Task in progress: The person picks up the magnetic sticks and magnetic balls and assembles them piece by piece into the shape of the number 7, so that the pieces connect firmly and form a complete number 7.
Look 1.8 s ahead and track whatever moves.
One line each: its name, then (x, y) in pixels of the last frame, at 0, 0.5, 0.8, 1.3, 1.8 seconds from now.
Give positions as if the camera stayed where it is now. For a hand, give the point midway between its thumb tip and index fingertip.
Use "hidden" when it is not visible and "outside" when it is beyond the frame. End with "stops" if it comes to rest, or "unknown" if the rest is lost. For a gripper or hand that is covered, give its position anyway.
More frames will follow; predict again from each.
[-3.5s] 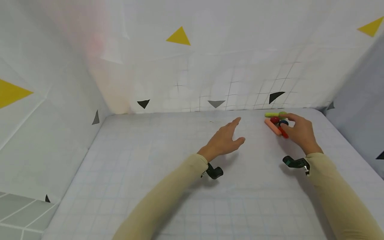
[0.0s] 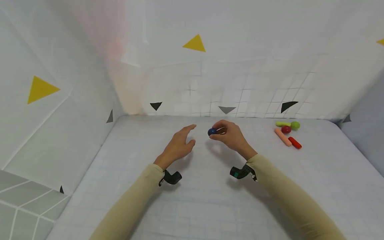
blue magnetic ball: (212, 132) (198, 135) (194, 138) stops
left hand: (199, 132) (193, 136) (191, 137) (197, 139) (200, 141)
right hand: (215, 133) (202, 136) (198, 138) (205, 133) (215, 133)

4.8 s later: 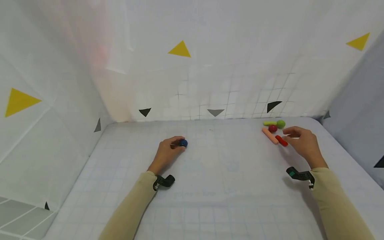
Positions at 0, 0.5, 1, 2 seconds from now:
red magnetic stick: (281, 141) (281, 139) (280, 139) (280, 133)

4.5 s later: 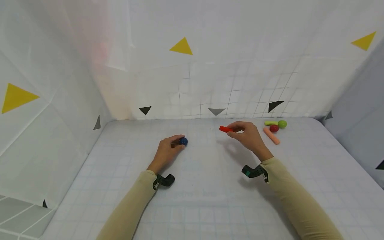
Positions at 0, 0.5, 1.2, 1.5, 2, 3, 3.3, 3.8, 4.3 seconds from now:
red magnetic stick: (226, 129) (216, 133) (203, 137) (197, 139) (193, 142) stops
right hand: (232, 131) (221, 134) (208, 138) (202, 141) (199, 143) (213, 138) (222, 134) (234, 130) (248, 125)

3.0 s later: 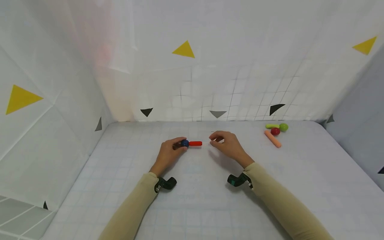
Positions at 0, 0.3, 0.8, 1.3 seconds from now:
right hand: (215, 141) (224, 136) (236, 132) (249, 128)

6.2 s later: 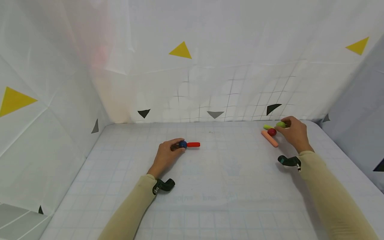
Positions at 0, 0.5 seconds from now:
right hand: (283, 125) (276, 121)

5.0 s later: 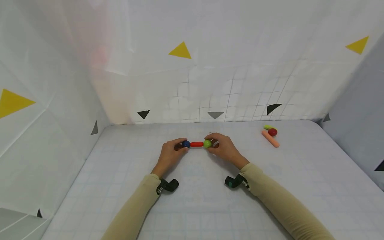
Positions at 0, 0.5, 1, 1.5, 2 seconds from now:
right hand: (210, 144) (212, 144) (212, 144) (227, 137) (238, 129)

